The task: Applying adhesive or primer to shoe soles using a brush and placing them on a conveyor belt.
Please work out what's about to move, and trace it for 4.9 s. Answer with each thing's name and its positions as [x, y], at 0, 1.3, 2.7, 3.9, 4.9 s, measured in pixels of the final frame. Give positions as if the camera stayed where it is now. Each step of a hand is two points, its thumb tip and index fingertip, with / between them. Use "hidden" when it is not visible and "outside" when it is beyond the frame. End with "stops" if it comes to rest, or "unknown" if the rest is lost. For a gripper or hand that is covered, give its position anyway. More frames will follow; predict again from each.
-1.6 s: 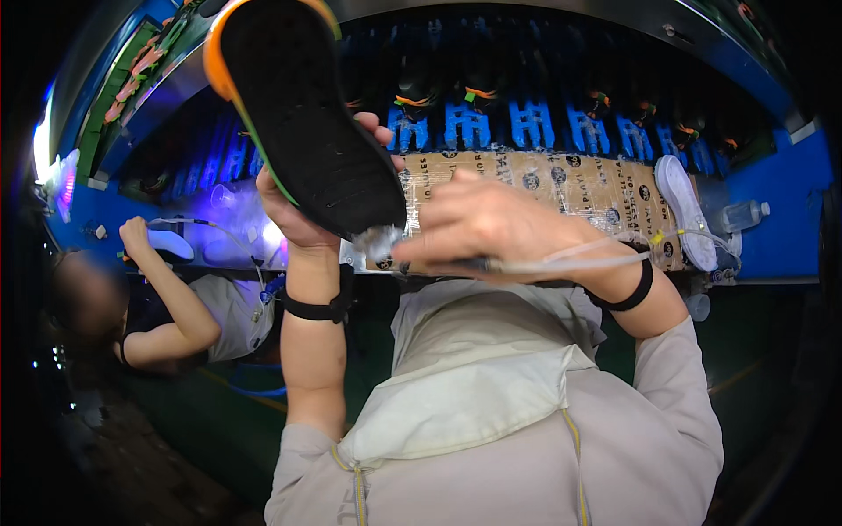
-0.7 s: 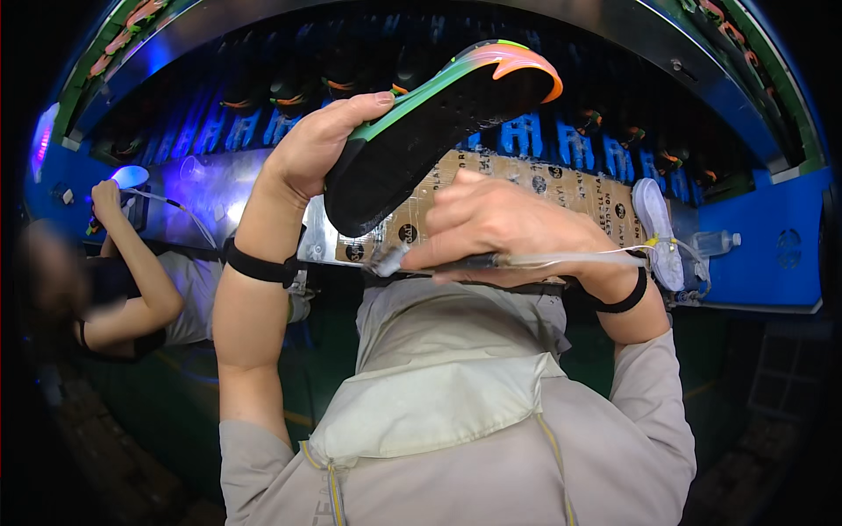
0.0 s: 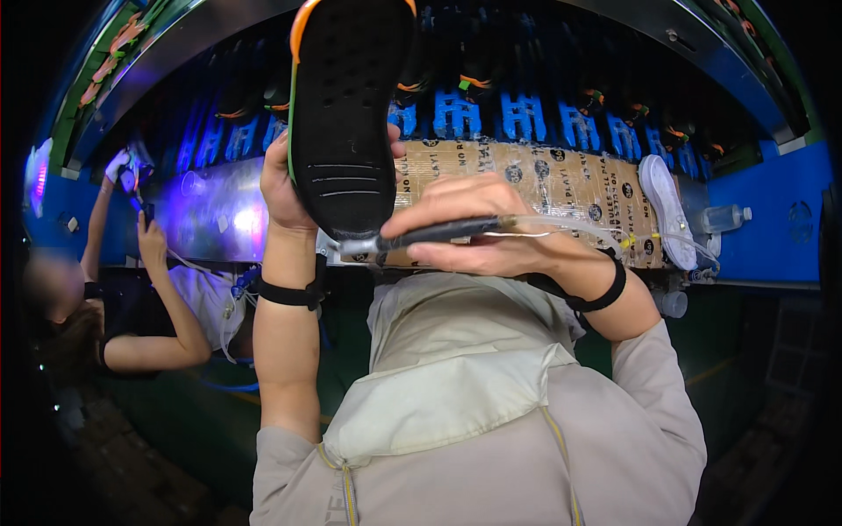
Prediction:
glue brush with feed tube: [434, 233] [421, 241] [487, 194] [505, 162] [389, 205]
black sole with orange heel: [346, 116] [361, 186] outside stops
black sole with orange heel: hidden hidden hidden [200, 139] [344, 187]
left hand: [279, 128]/[370, 101] [316, 191]/[371, 171] outside [191, 143]/[209, 124] [290, 182]/[341, 153]
right hand: [416, 261]/[394, 240] [413, 244]/[392, 221] [481, 202]/[480, 182] [489, 165]/[484, 157] [380, 217]/[367, 199]

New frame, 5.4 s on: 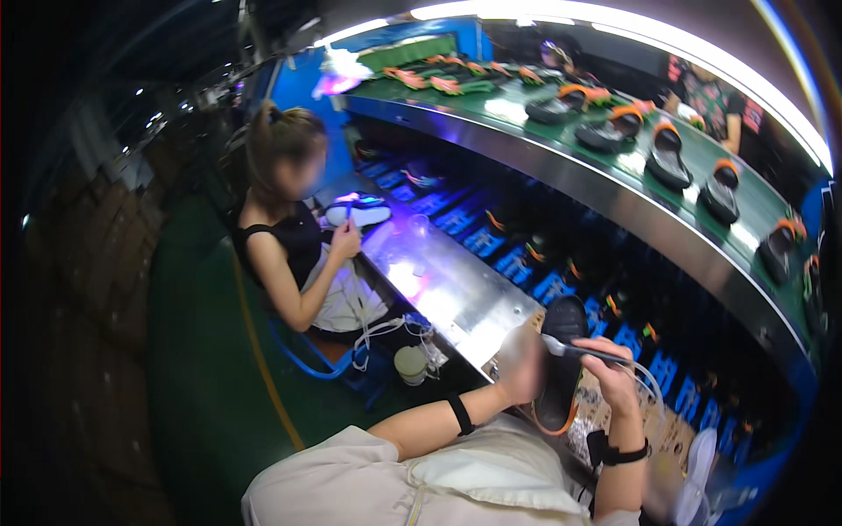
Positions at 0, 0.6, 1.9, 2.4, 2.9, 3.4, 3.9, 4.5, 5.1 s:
glue brush with feed tube: [589, 352] [583, 369] [570, 399] [563, 382] [602, 371] [582, 334] [569, 374] [590, 360] [590, 399]
black sole with orange heel: [559, 364] [552, 329] [603, 328] [600, 334] [501, 330] [532, 360] [540, 337] [561, 338] [575, 307]
left hand: [536, 338]/[567, 336] [526, 301]/[568, 305] [612, 274]/[615, 310] [626, 305]/[600, 334] [463, 290]/[505, 315] [508, 354]/[541, 362] [515, 334]/[548, 339] [539, 336]/[564, 334] [550, 319]/[581, 314]
right hand: [581, 362]/[577, 347] [569, 375]/[567, 362] [559, 396]/[551, 376] [556, 389]/[548, 372] [594, 372]/[594, 363] [569, 329]/[570, 322] [561, 375]/[561, 365] [584, 357]/[590, 342] [588, 395]/[591, 383]

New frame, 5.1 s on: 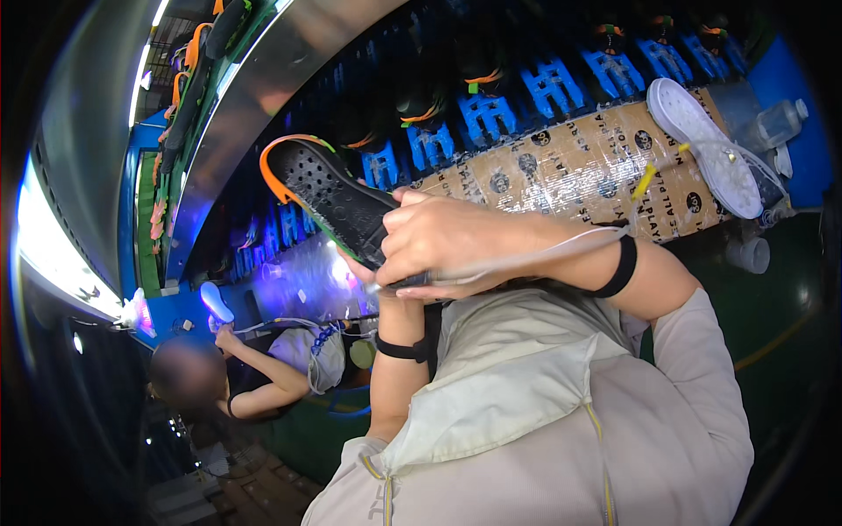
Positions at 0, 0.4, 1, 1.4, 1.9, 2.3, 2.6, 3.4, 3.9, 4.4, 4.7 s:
glue brush with feed tube: [414, 279] [413, 270] [408, 307] [402, 302] [402, 302] [452, 247] [481, 220] [471, 213] [482, 223] [476, 215] [496, 194]
black sole with orange heel: [339, 206] [305, 215] [303, 216] [344, 214] [351, 224] [342, 278] stops
black sole with orange heel: hidden hidden hidden hidden hidden hidden hidden hidden [149, 205] [167, 199] [170, 224]
left hand: [336, 243]/[363, 193] [290, 255]/[317, 189] [257, 251]/[322, 189] [297, 216]/[330, 200] [312, 246]/[349, 221] [318, 285]/[331, 284] [157, 226]/[147, 222] [153, 203]/[152, 190] [164, 215]/[157, 219] [178, 202]/[168, 206] [188, 230]/[173, 228]
right hand: [404, 281]/[391, 269] [409, 307]/[383, 299] [408, 334]/[382, 326] [402, 316]/[377, 310] [409, 318]/[382, 306] [460, 261]/[443, 245] [483, 234]/[472, 216] [467, 230]/[454, 209] [486, 239]/[470, 218] [475, 230]/[466, 209] [491, 209]/[483, 192]

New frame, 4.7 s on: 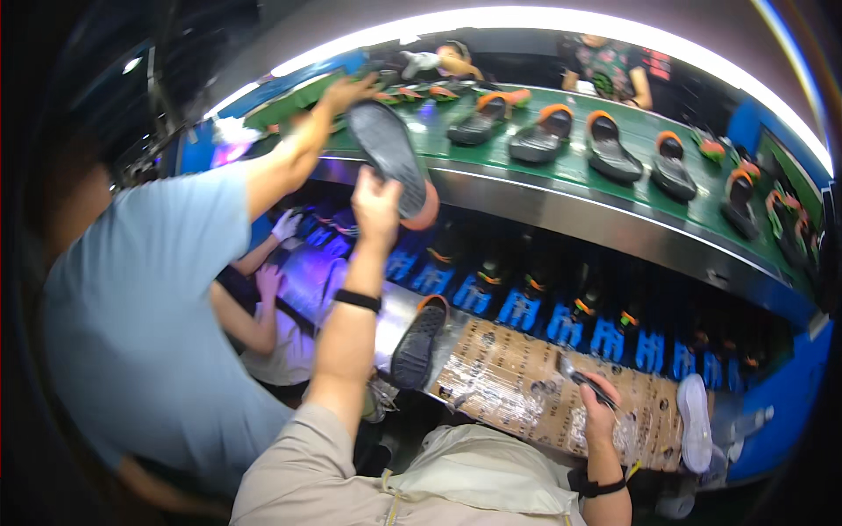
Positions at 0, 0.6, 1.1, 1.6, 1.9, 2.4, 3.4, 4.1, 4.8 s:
glue brush with feed tube: [588, 384] [571, 366] [539, 362] [543, 346] [561, 353] [532, 360] [536, 374] [522, 396] [554, 365]
black sole with orange heel: [392, 160] [496, 356] [515, 368] [515, 377] [528, 381] [504, 345] [514, 303] [529, 318] [482, 380]
left hand: [399, 184]/[387, 164] [458, 329]/[502, 326] [483, 336]/[519, 334] [484, 343]/[521, 341] [500, 348]/[534, 345] [463, 319]/[495, 308] [474, 255]/[537, 267] [533, 273]/[543, 301] [464, 365]/[493, 373]
right hand: [579, 390]/[581, 377] [562, 367]/[559, 356] [527, 366]/[527, 354] [531, 355]/[531, 340] [548, 364]/[545, 349] [525, 379]/[523, 363] [519, 387]/[512, 371] [515, 400]/[507, 387] [541, 361]/[539, 356]

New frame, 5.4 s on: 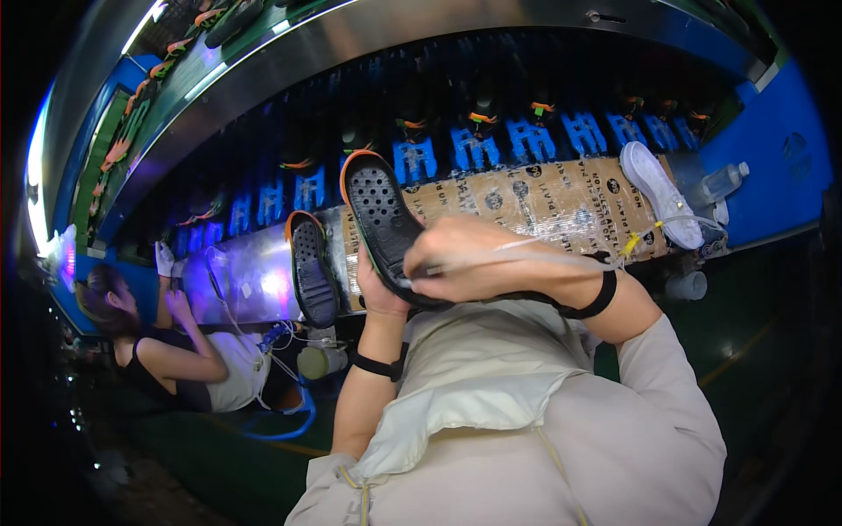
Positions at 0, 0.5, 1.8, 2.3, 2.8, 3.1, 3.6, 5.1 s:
glue brush with feed tube: [437, 272] [396, 190] [416, 316] [439, 311] [440, 298] [447, 280] [476, 241] [506, 208]
black sole with orange heel: [388, 227] [389, 236] [292, 207] [359, 188] [385, 194] [338, 206] [311, 269] [303, 272]
left hand: [364, 238]/[398, 213] [346, 242]/[378, 209] [249, 236]/[299, 168] [293, 173]/[356, 144] [345, 165]/[379, 147] [299, 195]/[340, 174] [290, 260]/[291, 255] [138, 133]/[124, 140]
right hand: [417, 275]/[408, 264] [377, 217]/[364, 194] [411, 330]/[389, 323] [430, 322]/[403, 311] [436, 300]/[405, 291] [444, 304]/[416, 289] [477, 254]/[464, 237] [498, 216]/[493, 200]

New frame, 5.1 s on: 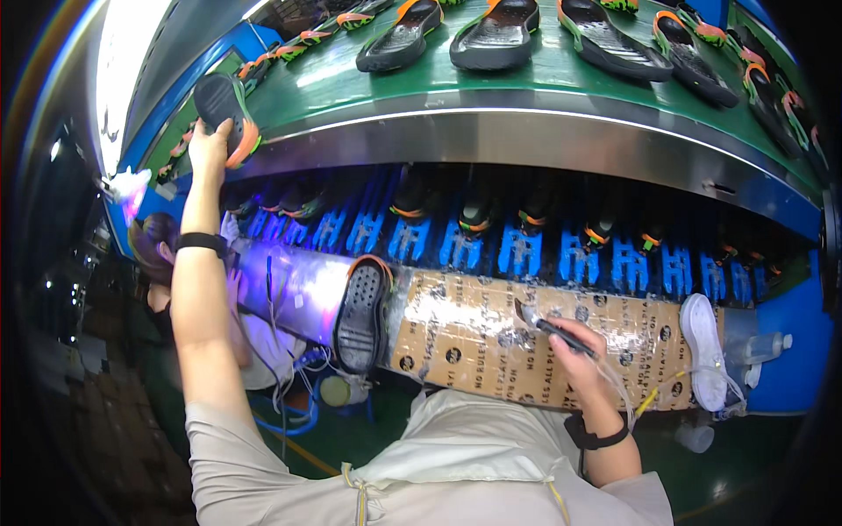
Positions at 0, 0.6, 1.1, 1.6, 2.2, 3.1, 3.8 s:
glue brush with feed tube: [559, 334] [547, 329] [493, 326] [478, 322] [450, 370] [450, 414] [460, 386]
black sole with orange heel: [226, 118] [460, 325] [475, 325] [465, 341] [420, 320] [367, 308] [475, 313]
left hand: [229, 119]/[213, 116] [402, 308]/[460, 292] [429, 300]/[474, 287] [417, 311]/[463, 295] [374, 300]/[421, 279] [292, 296]/[392, 273] [473, 273]/[488, 309]
right hand: [550, 339]/[551, 322] [532, 333]/[526, 317] [481, 326]/[481, 309] [460, 329]/[457, 308] [439, 382]/[428, 365] [438, 420]/[420, 408] [451, 398]/[426, 384]

